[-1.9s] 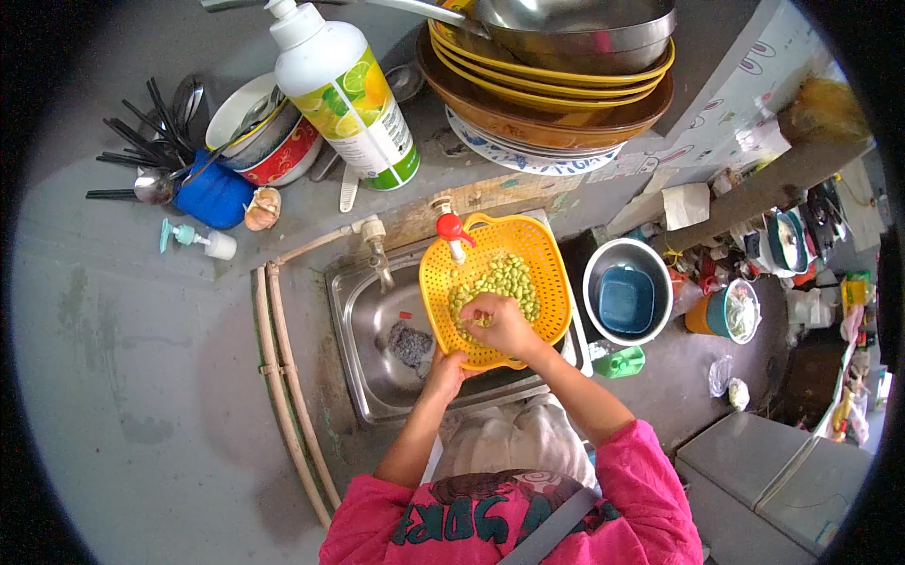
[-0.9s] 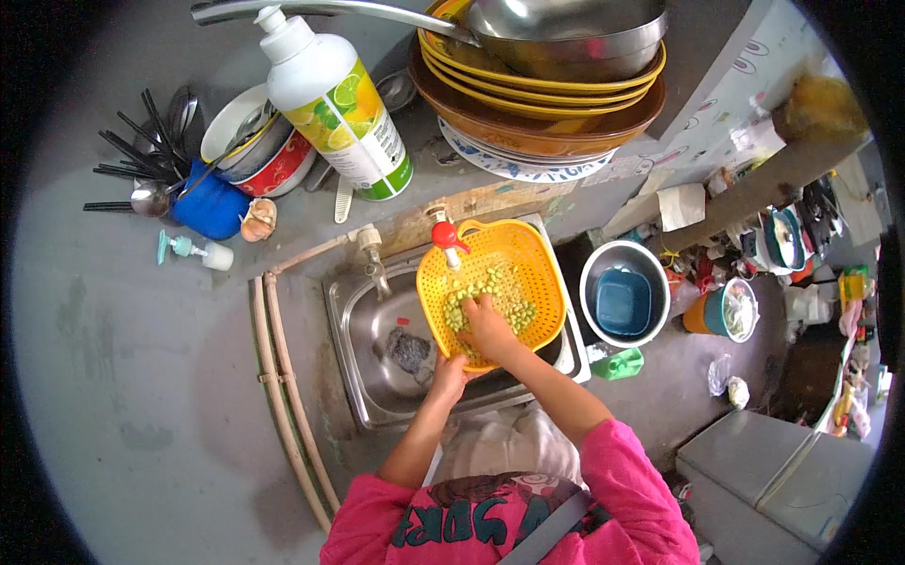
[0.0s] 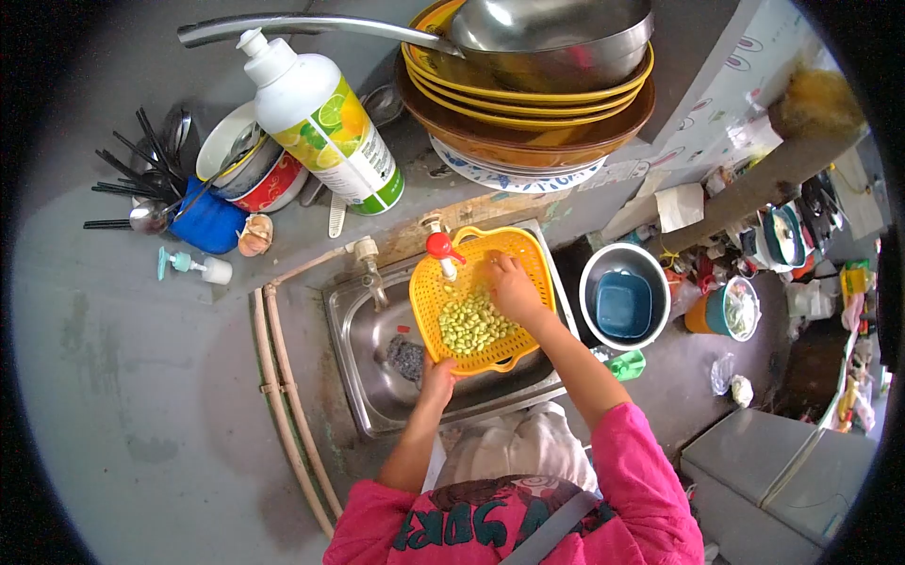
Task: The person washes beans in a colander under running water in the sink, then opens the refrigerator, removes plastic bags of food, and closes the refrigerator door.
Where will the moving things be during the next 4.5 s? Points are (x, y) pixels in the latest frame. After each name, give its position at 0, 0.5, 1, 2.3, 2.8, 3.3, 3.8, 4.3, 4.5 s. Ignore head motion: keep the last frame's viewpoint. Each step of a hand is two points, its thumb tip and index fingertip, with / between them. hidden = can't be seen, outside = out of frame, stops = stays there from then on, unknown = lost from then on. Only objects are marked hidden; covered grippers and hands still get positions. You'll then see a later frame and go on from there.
yellow colander with green beans: (481, 299) (480, 294) (492, 306) (504, 280) (488, 285) (468, 290) (464, 304) (441, 327) (427, 336)
left hand: (453, 360)/(445, 336) (458, 358)/(450, 335) (460, 367)/(455, 343) (445, 294)/(447, 291) (437, 321)/(435, 313) (448, 343)/(447, 331) (453, 356)/(446, 341) (434, 380)/(430, 367) (420, 390)/(415, 378)
right hand: (493, 290)/(488, 266) (461, 286)/(470, 290) (469, 326)/(458, 321) (543, 319)/(540, 304) (528, 317)/(526, 302) (519, 289)/(531, 263) (481, 269)/(477, 244) (457, 295)/(457, 269) (480, 291)/(487, 278)

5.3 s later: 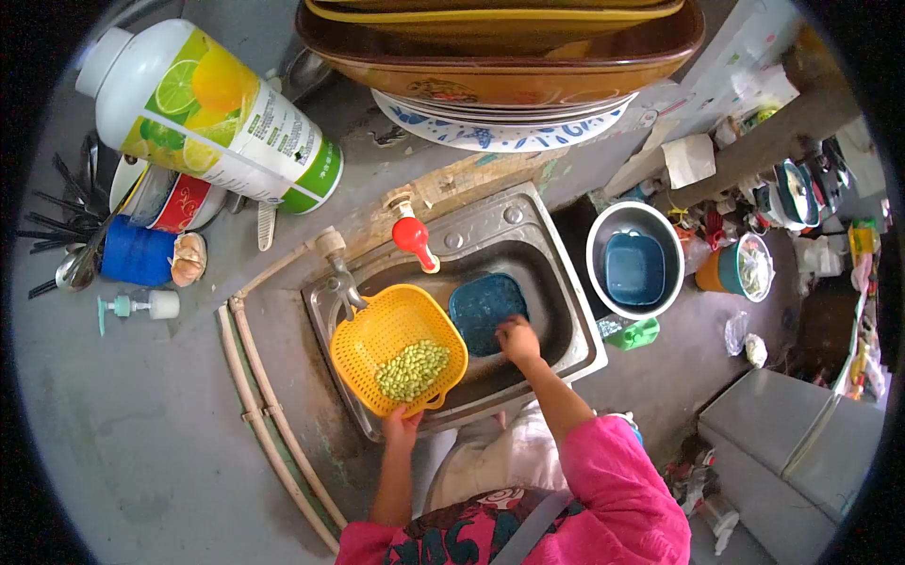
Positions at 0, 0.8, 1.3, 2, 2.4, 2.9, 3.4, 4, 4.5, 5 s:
yellow colander with green beans: (399, 350) (371, 356) (380, 350) (378, 348) (395, 346) (426, 343) (550, 328) (690, 329) (693, 293) (665, 271)
empty teal plastic basin: (488, 312) (489, 315) (489, 321) (498, 325) (514, 342) (519, 335) hidden hidden hidden hidden
left hand: (403, 405)/(400, 393) (387, 409)/(379, 397) (393, 406)/(387, 392) (390, 402)/(387, 391) (399, 402)/(399, 389) (418, 402)/(418, 389) (525, 400)/(524, 383) (665, 388)/(660, 368) (667, 335)/(663, 314) (647, 309)/(638, 295)
right hand: (503, 335)/(504, 326) (517, 330)/(512, 333) (521, 349)/(514, 357) (535, 349)/(536, 352) (555, 340)/(564, 326) (554, 346)/(567, 324) (604, 374)/(602, 357) (711, 386)/(703, 384) (716, 360)/(709, 346) (693, 314)/(688, 306)

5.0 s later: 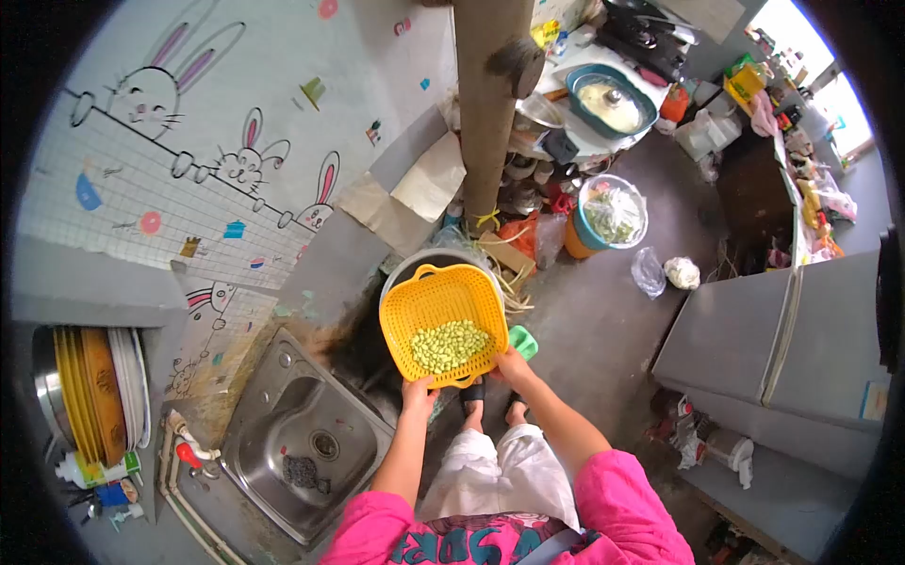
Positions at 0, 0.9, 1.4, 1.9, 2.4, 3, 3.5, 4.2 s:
yellow colander with green beans: (443, 325) (439, 306) stops
teal basin of dough with glass lid: (611, 100) (611, 100) (611, 100) (611, 100) (611, 100) (611, 100) (615, 99) (650, 106)
left hand: (431, 378)/(421, 365) (435, 346)/(424, 340) (424, 348)/(420, 349) (474, 293)/(472, 299) (631, 222)/(614, 237) (657, 171)/(643, 183) (616, 126)/(623, 137) (649, 139)/(642, 136)
right hand: (492, 355)/(486, 346) (480, 323)/(487, 311) (484, 317)/(494, 314) (554, 283)/(557, 273) (690, 223)/(672, 224) (708, 183)/(691, 182) (694, 141)/(679, 140) (709, 135)/(698, 138)

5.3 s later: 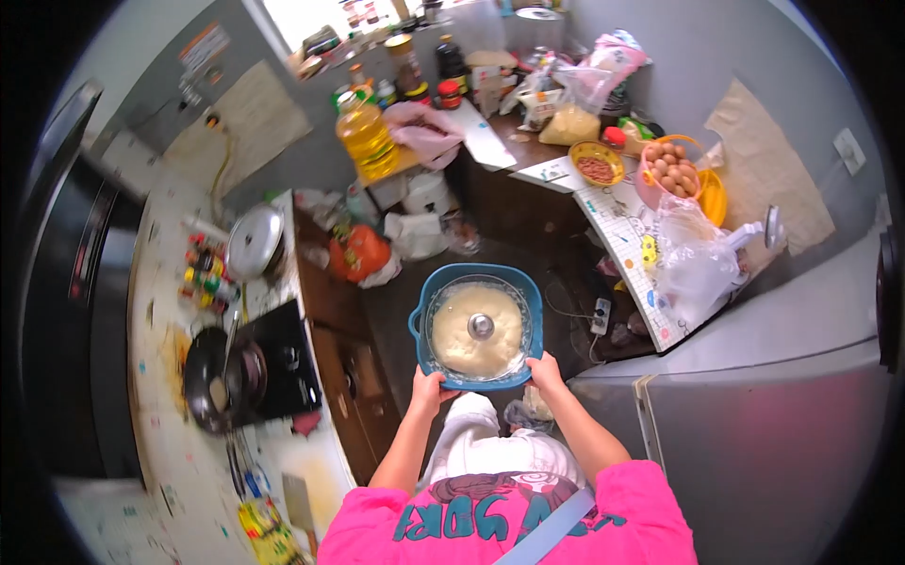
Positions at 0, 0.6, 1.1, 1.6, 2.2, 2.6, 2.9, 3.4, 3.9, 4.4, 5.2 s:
teal basin of dough with glass lid: (478, 326) (512, 246) (524, 202) (504, 154) (504, 133) stops
silver upper refrigerator door: (764, 452) (764, 452) (764, 452) (764, 452) (764, 452) (764, 452) (764, 452) (764, 452) (764, 452) (764, 452) outside
left hand: (444, 378)/(439, 358) (464, 265)/(473, 256) (489, 216)/(494, 210) (474, 156)/(478, 154) (471, 134)/(467, 136) (512, 166)/(505, 174) (572, 196)/(570, 208) (649, 340)/(664, 337) (687, 390)/(713, 370) (685, 391)/(706, 375) (590, 482)/(621, 477)
right hand: (526, 358)/(524, 355) (542, 293)/(541, 293) (560, 232)/(558, 235) (534, 171)/(534, 174) (516, 136)/(536, 150) (563, 161)/(586, 177) (600, 220)/(628, 234) (673, 360)/(699, 348) (699, 381)/(717, 371) (697, 373)/(710, 369) (582, 482)/(588, 480)

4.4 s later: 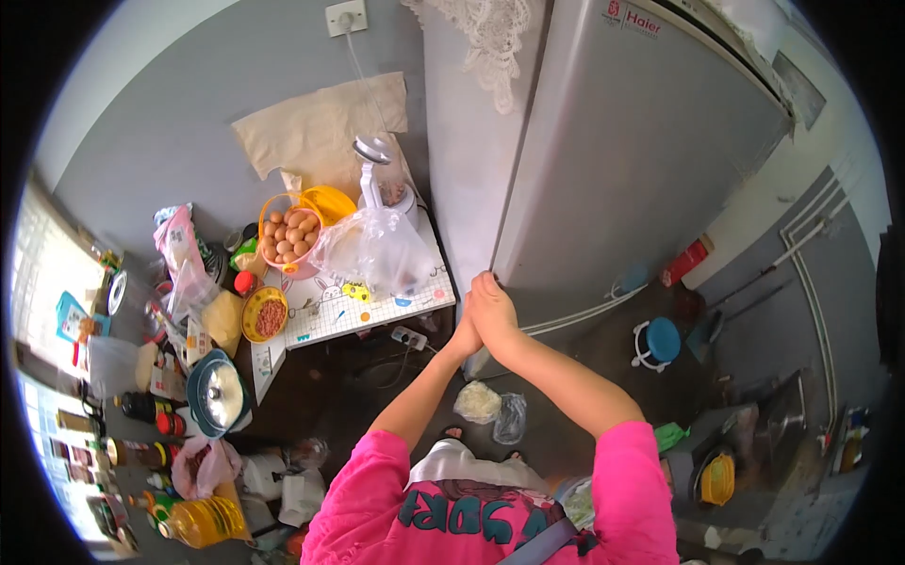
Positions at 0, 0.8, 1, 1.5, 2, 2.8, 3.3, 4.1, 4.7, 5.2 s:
silver upper refrigerator door: (629, 162) (712, 271) (748, 300) (782, 345) (777, 335) (760, 296) (761, 293) (758, 273) (759, 278) (761, 266)
small clear plastic bag of food: hidden (546, 142) (546, 142) (546, 142) (546, 142) (546, 142) (546, 142) (559, 134) (583, 161) (586, 290)
left hand: (499, 315)/(489, 288) (565, 427)/(566, 400) (581, 447)/(588, 422) (584, 434)/(589, 418) (597, 412)/(600, 400) (616, 336)/(619, 322) (608, 332)/(612, 320) (568, 151)/(550, 118) (573, 177)/(574, 163) (585, 285)/(586, 284)
right hand: (485, 304)/(484, 286) (563, 437)/(562, 430) (582, 454)/(580, 448) (601, 453)/(604, 438) (632, 383)/(649, 361) (652, 360)/(665, 336) (655, 355)/(668, 334) (654, 330)/(663, 320) (653, 333)/(662, 322) (636, 330)/(651, 287)

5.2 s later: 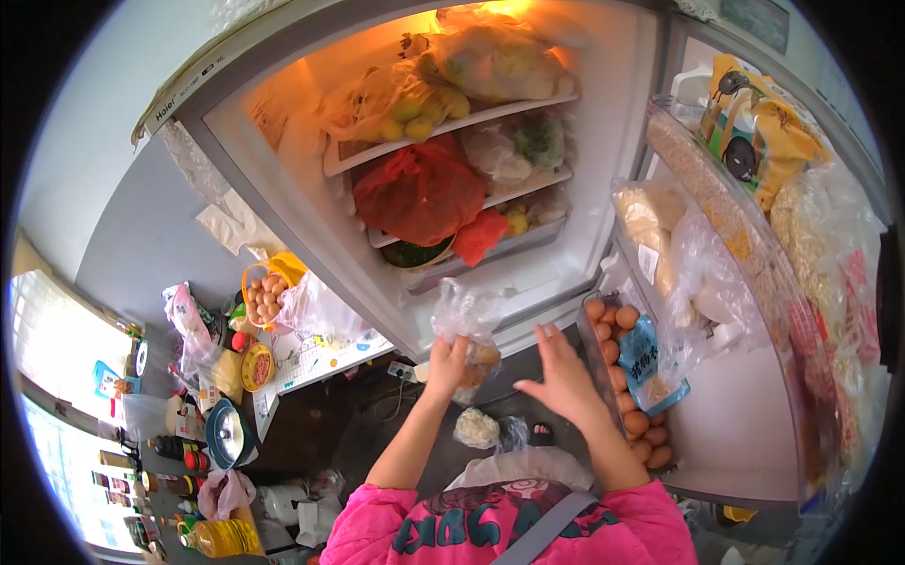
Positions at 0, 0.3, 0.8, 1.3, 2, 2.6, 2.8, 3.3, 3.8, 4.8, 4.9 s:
small clear plastic bag of food: (467, 339) (487, 349) (505, 369) (508, 330) (544, 210) stops
small red plastic bag: (479, 236) (479, 236) (479, 236) (479, 236) (487, 228) (484, 242) (487, 248) (482, 306) (454, 326) (466, 343) (485, 358)
large red plastic bag of food: (419, 191) (419, 191) (419, 191) (419, 191) (419, 191) (419, 191) (419, 191) (419, 191) (405, 190) (456, 271) (482, 306)
left hand: (465, 334)/(471, 331) (485, 354)/(491, 350) (507, 376)/(500, 346) (505, 350)/(495, 328) (488, 255)/(480, 226) (473, 269)/(474, 259) (493, 281)/(497, 273) (498, 321)/(463, 272) (463, 325)/(441, 302) (458, 337)/(450, 311) (479, 356)/(475, 332)
right hand: (524, 383)/(543, 328) (488, 387)/(497, 352) (506, 376)/(510, 344) (518, 343)/(516, 319) (535, 227)/(557, 211) (514, 243)/(536, 234) (491, 248)/(492, 238) (473, 302)/(468, 282) (431, 209)/(454, 166) (488, 291)/(489, 286) (510, 322)/(509, 317)

